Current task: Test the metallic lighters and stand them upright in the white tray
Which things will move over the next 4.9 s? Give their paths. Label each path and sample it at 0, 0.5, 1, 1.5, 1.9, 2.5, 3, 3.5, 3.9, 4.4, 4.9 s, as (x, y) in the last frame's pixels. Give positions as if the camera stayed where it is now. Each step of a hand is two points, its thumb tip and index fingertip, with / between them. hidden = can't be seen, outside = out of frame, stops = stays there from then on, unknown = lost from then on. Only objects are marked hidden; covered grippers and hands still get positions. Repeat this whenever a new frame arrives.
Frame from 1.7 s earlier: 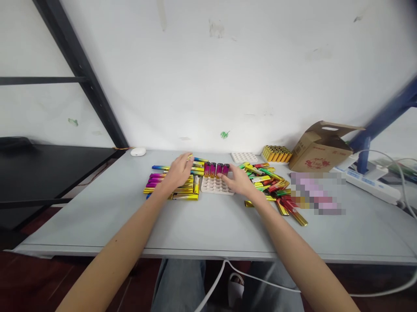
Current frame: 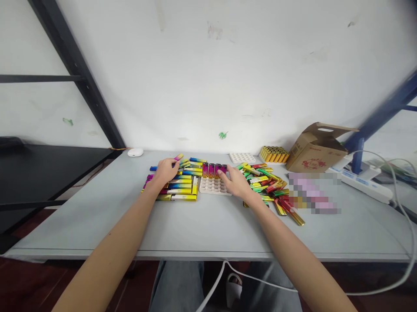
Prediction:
purple-gold metallic lighter: (177, 159) (178, 156) (202, 161) (216, 173) (240, 162) (239, 164) (238, 165) (242, 165) (245, 165) (244, 162) (234, 165)
left hand: (179, 162)/(181, 166) (179, 157)/(179, 145) (204, 165)/(204, 148) (216, 178)/(219, 160) (210, 181)/(200, 153) (214, 192)/(204, 157) stops
right hand: (220, 171)/(222, 175) (221, 169)/(221, 166) (232, 164)/(228, 155) (218, 180)/(211, 170) (231, 162)/(231, 161) (241, 154)/(239, 165) (241, 156)/(238, 166) (245, 156)/(243, 168) (249, 155)/(245, 168) (240, 161)/(236, 161) (230, 166)/(233, 166)

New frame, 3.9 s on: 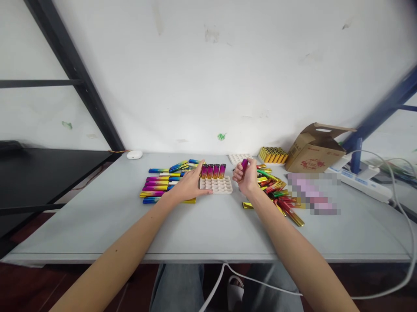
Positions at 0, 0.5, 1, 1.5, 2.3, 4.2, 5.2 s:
purple-gold metallic lighter: (244, 166) (242, 163) (232, 166) (227, 170) stops
purple-gold metallic lighter: hidden hidden hidden hidden (155, 179) hidden (214, 176)
left hand: (213, 192)/(205, 160) (213, 192)/(205, 160) (213, 192)/(204, 161) (213, 192)/(205, 173) (212, 188)/(205, 174) unknown
right hand: (248, 156)/(244, 169) (239, 162)/(235, 162) (229, 167)/(233, 167) (225, 171)/(226, 166) (230, 178)/(227, 176) (226, 178)/(225, 162) (216, 183)/(214, 175)

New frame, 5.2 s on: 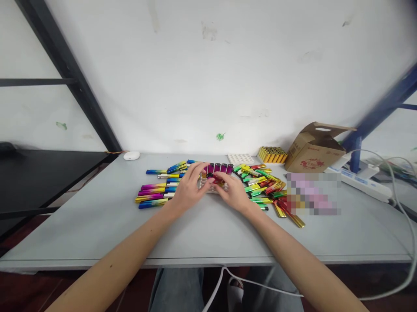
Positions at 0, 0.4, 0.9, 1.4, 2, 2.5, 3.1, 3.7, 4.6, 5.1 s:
purple-gold metallic lighter: (212, 178) (236, 170) (239, 173) (228, 166) (229, 170) (226, 170) (219, 168) (215, 170) (212, 168) (212, 168)
white slotted tray: (214, 188) (214, 188) (214, 188) (214, 188) (214, 188) (214, 188) (223, 181) stops
left hand: (210, 179)/(210, 165) (214, 206)/(220, 191) (222, 205)/(225, 186) (204, 179)/(202, 174) (207, 187)/(205, 176) (207, 187)/(205, 176) (207, 188)/(209, 177) (201, 179)/(201, 171) (167, 181)/(167, 176) (163, 186)/(160, 183)
right hand: (215, 184)/(213, 176) (229, 169)/(227, 171) (239, 163)/(239, 177) (229, 156)/(226, 169) (230, 160)/(229, 175) (227, 161)/(226, 176) (220, 161)/(217, 169) (217, 171)/(212, 164) (188, 206)/(187, 189) (186, 204)/(188, 197)

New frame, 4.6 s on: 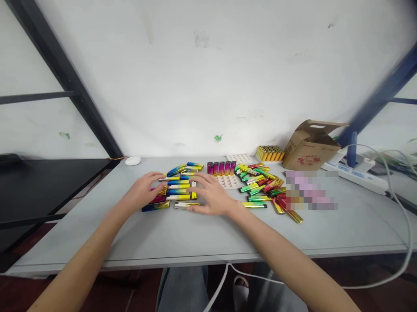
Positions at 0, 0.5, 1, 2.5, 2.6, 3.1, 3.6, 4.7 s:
purple-gold metallic lighter: hidden (155, 188) hidden (201, 178) (199, 178) (221, 175) stops
left hand: (168, 183)/(168, 179) (164, 189)/(161, 186) unknown
right hand: (189, 207)/(188, 190) (187, 205)/(189, 198) (188, 203)/(190, 195) (208, 179)/(208, 176) (208, 178)/(209, 177) (219, 167)/(218, 166) (223, 160)/(225, 156) (213, 167)/(214, 172)

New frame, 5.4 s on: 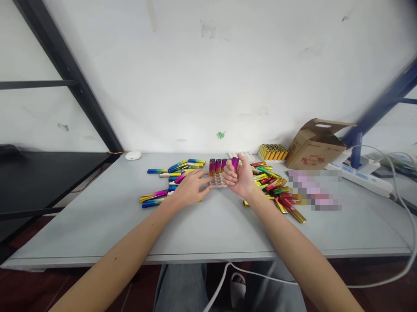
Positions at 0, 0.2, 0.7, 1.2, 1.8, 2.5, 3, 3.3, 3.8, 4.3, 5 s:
purple-gold metallic lighter: (235, 166) (235, 166) (238, 165) (235, 166) (227, 166) (219, 168) stops
left hand: (211, 186)/(216, 181) (212, 188)/(216, 183) (211, 189)/(214, 183) (209, 184)/(211, 179) (205, 182)/(204, 174) (203, 181)/(203, 173) unknown
right hand: (236, 153)/(236, 169) (236, 153)/(238, 170) (239, 154)/(240, 169) (235, 155)/(237, 169) (225, 157)/(220, 163) (221, 169)/(218, 163) (223, 168)/(219, 162) (221, 171)/(218, 158) (222, 170)/(216, 161) (226, 167)/(222, 161) (226, 165)/(222, 161)

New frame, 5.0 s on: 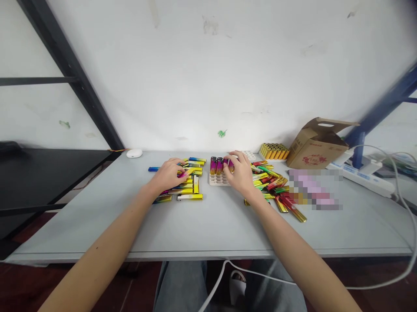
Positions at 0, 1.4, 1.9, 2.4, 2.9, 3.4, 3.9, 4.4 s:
purple-gold metallic lighter: (182, 173) (237, 158) (231, 162) (231, 167) (236, 165) (235, 164) (235, 163) (232, 159)
left hand: (190, 175)/(186, 178) (196, 169)/(198, 166) (196, 169)/(199, 169) (196, 169)/(199, 172) stops
right hand: (227, 164)/(223, 159) (232, 158)/(230, 155) (231, 152)/(226, 157) (229, 157)/(232, 171) (237, 154)/(237, 169) (236, 152)/(235, 166) (236, 154)/(236, 168) (233, 156)/(229, 156)

